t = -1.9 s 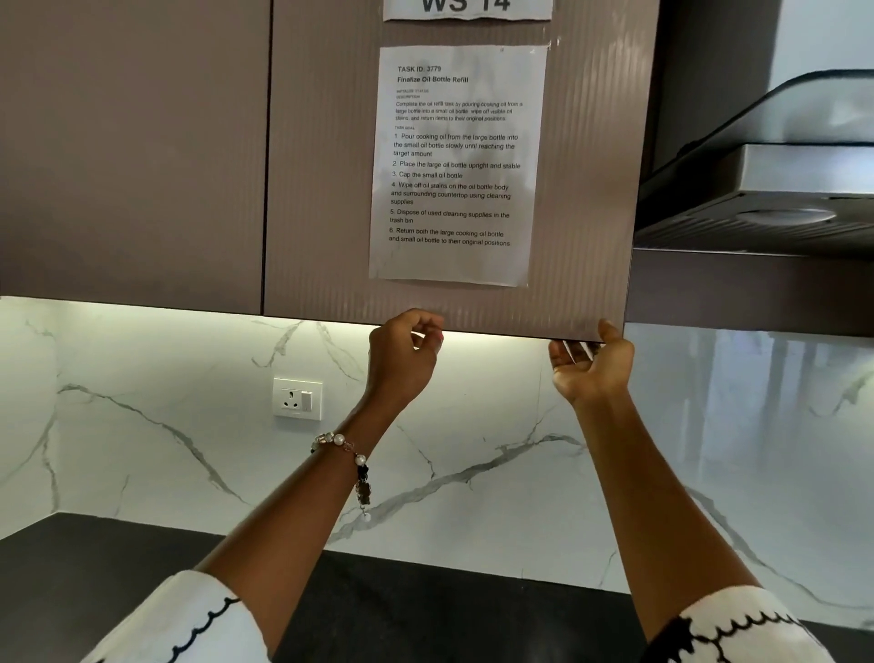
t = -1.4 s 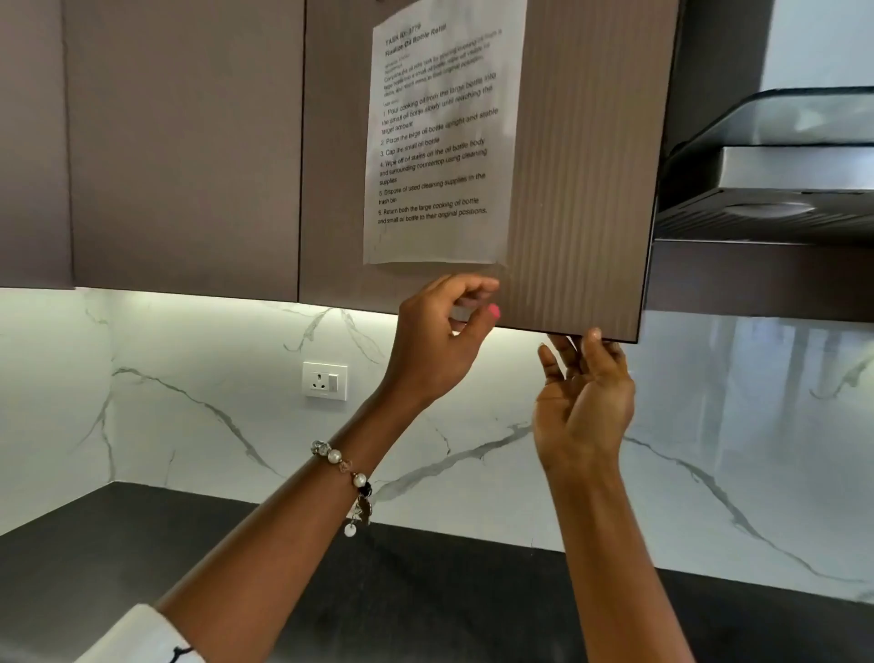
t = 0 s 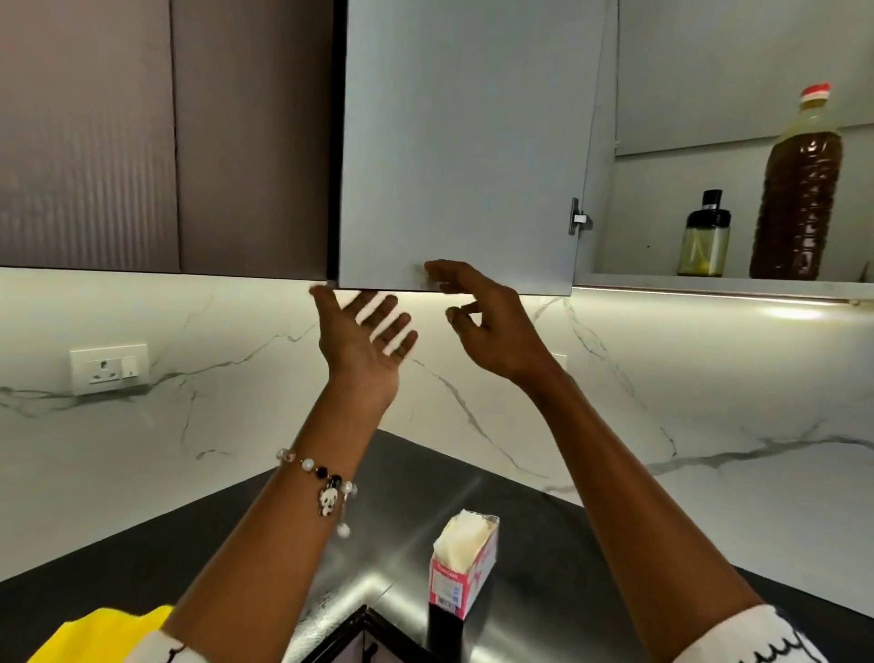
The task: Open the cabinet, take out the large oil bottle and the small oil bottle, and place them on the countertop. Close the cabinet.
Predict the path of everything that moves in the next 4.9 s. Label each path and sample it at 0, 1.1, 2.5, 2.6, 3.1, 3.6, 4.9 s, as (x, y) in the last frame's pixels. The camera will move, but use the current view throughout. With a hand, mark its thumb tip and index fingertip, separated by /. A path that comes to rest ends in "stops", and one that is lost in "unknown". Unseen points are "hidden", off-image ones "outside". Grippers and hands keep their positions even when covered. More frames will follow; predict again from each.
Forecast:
brown cabinet door with paper sheet: (467, 144) (536, 281) stops
large plastic oil bottle: (798, 198) (798, 198) (793, 478) (781, 525) (742, 608) (734, 614) (750, 601)
small glass oil bottle: (703, 249) (703, 249) (697, 501) (688, 548) (638, 629) (635, 637) (635, 636)
red bottle cap: (815, 92) (815, 92) (801, 366) (790, 415) (745, 512) (747, 535) hidden
black spout cap: (709, 213) (709, 213) (703, 456) (694, 503) (642, 590) (638, 602) (646, 598)
left hand: (327, 287)/(379, 290) (718, 245)/(673, 225) (722, 516)/(703, 488) (712, 568)/(697, 534) (666, 646)/(643, 601) (662, 652)/(640, 600) (605, 318)/(604, 309)
right hand: (454, 309)/(433, 263) (783, 236)/(823, 224) (748, 519)/(793, 484) (739, 570)/(782, 532) (703, 646)/(757, 611) (696, 647)/(748, 613) (699, 356)/(695, 352)

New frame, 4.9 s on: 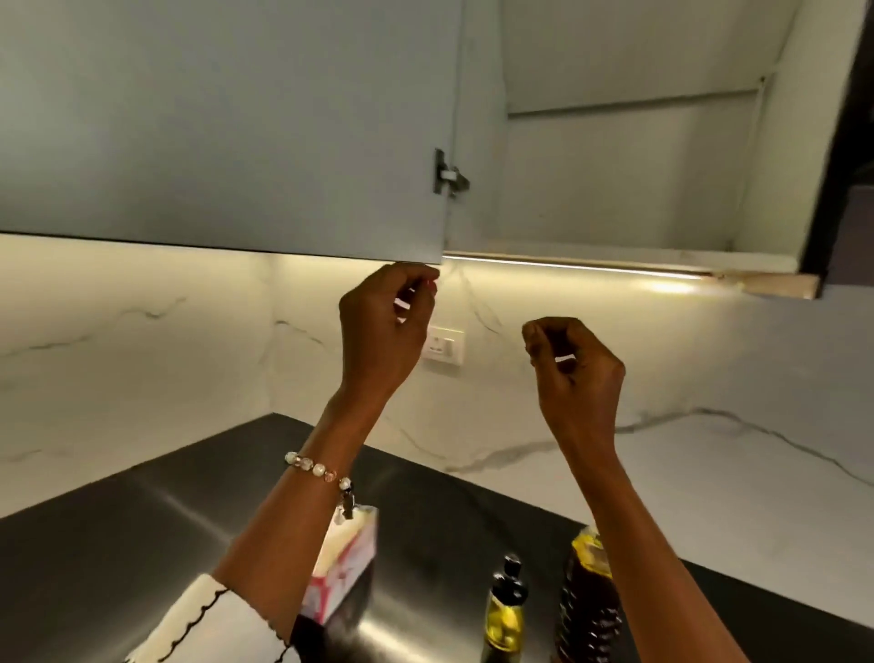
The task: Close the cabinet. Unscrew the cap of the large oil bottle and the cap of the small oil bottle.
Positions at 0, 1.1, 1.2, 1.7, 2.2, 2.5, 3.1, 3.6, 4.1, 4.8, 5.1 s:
brown cabinet door with paper sheet: (229, 123) outside outside (616, 39) (637, 133) (621, 165) (600, 205) (600, 205) hidden hidden hidden
large plastic oil bottle: (590, 604) (590, 604) (590, 604) (590, 604) (590, 604) (590, 604) (590, 604) (590, 604) (583, 590) stops
left hand: (430, 283)/(431, 272) (3, 94)/(75, 78) (187, 134)/(240, 109) (616, 339)/(615, 262) (640, 362)/(648, 284) (633, 361)/(632, 286) (628, 364)/(627, 302) (609, 515)/(595, 493) (623, 563)/(603, 525) (625, 564)/(611, 534) (626, 562)/(609, 529)
right hand: (533, 328)/(531, 325) (192, 244)/(269, 179) (273, 241)/(350, 182) (728, 268)/(760, 262) (773, 285)/(761, 293) (762, 284)/(744, 299) (748, 290)/(729, 319) (622, 472)/(624, 479) (594, 509)/(606, 500) (595, 518)/(596, 496) (596, 518)/(602, 502)

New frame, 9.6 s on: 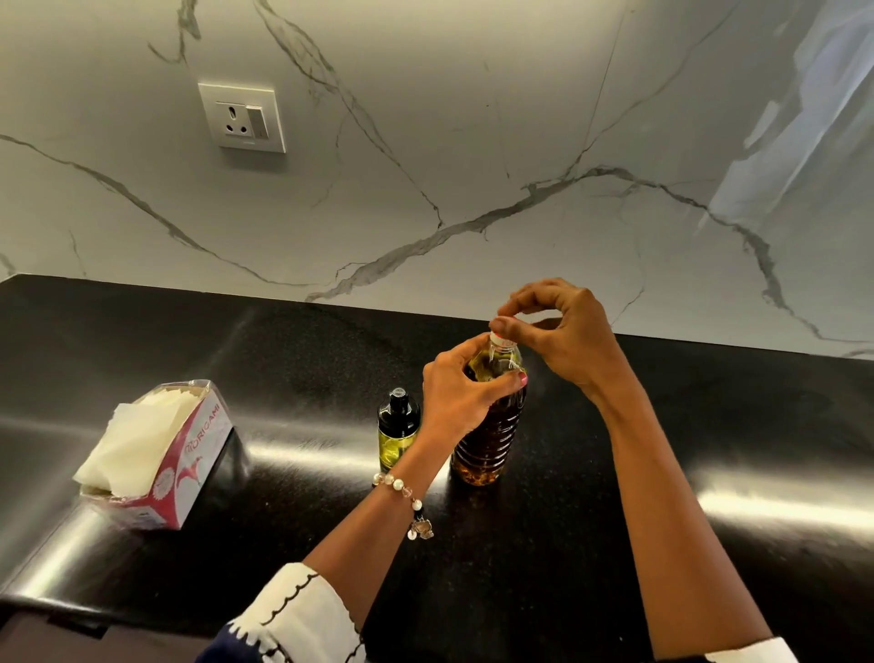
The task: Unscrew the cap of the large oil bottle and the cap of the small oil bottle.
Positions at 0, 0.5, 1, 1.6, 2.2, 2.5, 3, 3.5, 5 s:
large plastic oil bottle: (490, 424) (489, 425) (490, 426) (491, 424) (491, 424) (493, 425) (492, 424) (491, 423) (491, 402)
red bottle cap: (503, 328) (504, 328) (506, 328) (507, 329) (506, 324) (505, 329) (505, 328) (505, 326) (509, 513)
left hand: (527, 375)/(503, 336) (528, 375)/(507, 337) (527, 376)/(506, 337) (527, 374)/(508, 336) (528, 375)/(506, 340) (527, 374)/(507, 338) (526, 374)/(504, 340) (526, 376)/(506, 341) (455, 471)/(453, 451)
right hand: (494, 323)/(501, 314) (493, 328)/(491, 318) (493, 338)/(487, 317) (497, 334)/(487, 317) (489, 333)/(496, 306) (513, 340)/(485, 316) (505, 336)/(489, 313) (491, 349)/(478, 309) (507, 535)/(504, 519)

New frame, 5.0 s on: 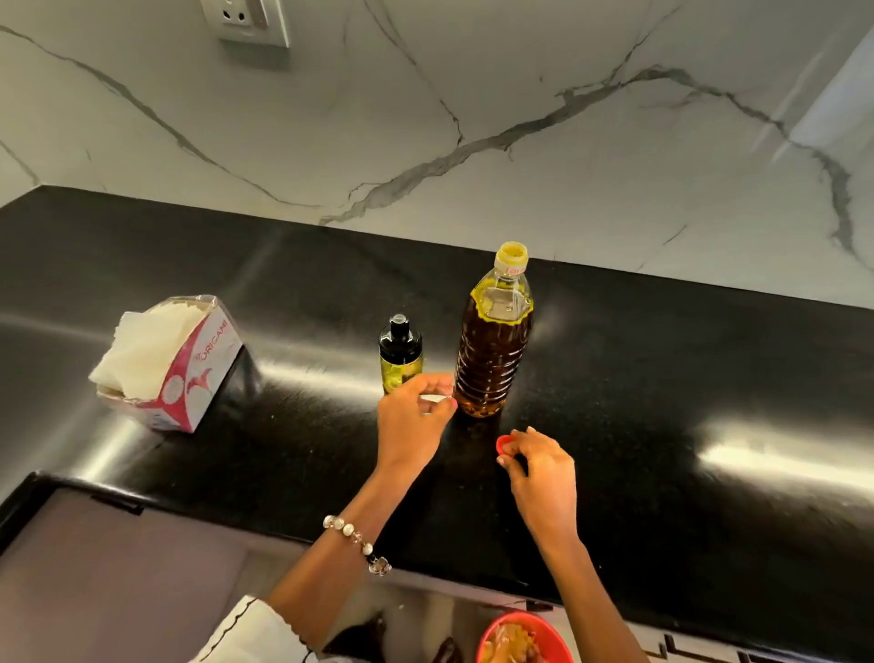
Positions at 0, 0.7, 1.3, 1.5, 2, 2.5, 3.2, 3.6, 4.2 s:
small glass oil bottle: (400, 372) (400, 372) (378, 370) (378, 370) (380, 369) (382, 371) (384, 371) (389, 364) (392, 361)
black spout cap: (400, 339) (400, 339) (382, 337) (381, 337) (377, 334) (376, 334) (377, 330) (382, 311) (402, 381)
left hand: (452, 400)/(451, 380) (390, 380)/(374, 341) (384, 373)/(385, 333) (388, 378)/(386, 331) (392, 378)/(387, 334) stops
right hand: (501, 465)/(500, 449) (375, 352)/(420, 323) (350, 345)/(383, 323) (359, 354)/(380, 315) (359, 356)/(370, 292) (362, 362)/(365, 290) (350, 343)/(381, 296) (354, 326)/(376, 279) (386, 374)/(414, 359)

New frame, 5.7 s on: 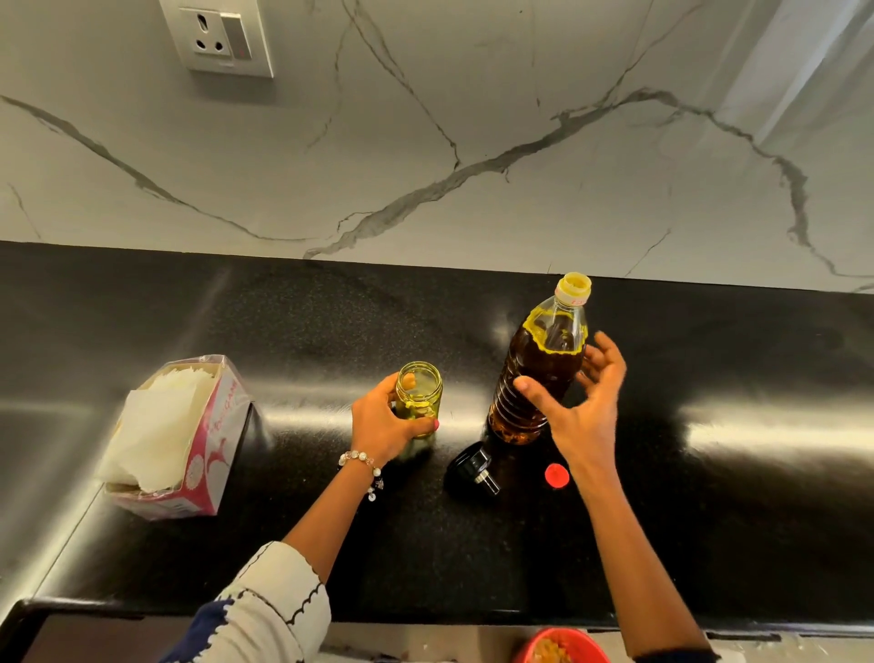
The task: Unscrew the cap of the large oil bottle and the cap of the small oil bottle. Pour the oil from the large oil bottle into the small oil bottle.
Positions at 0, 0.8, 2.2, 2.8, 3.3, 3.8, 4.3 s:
large plastic oil bottle: (539, 366) (524, 353) (523, 360) (530, 354) (533, 348) (530, 342) (530, 342)
small glass oil bottle: (418, 402) (408, 398) (400, 395) stops
left hand: (440, 426)/(415, 381) (435, 418)/(406, 379) (425, 417)/(398, 372) (430, 403)/(401, 363) stops
right hand: (519, 381)/(591, 336) (493, 367)/(531, 304) (505, 389)/(471, 329) (507, 374)/(472, 317) (510, 367)/(475, 309) (505, 359)/(468, 302) (505, 361)/(467, 305)

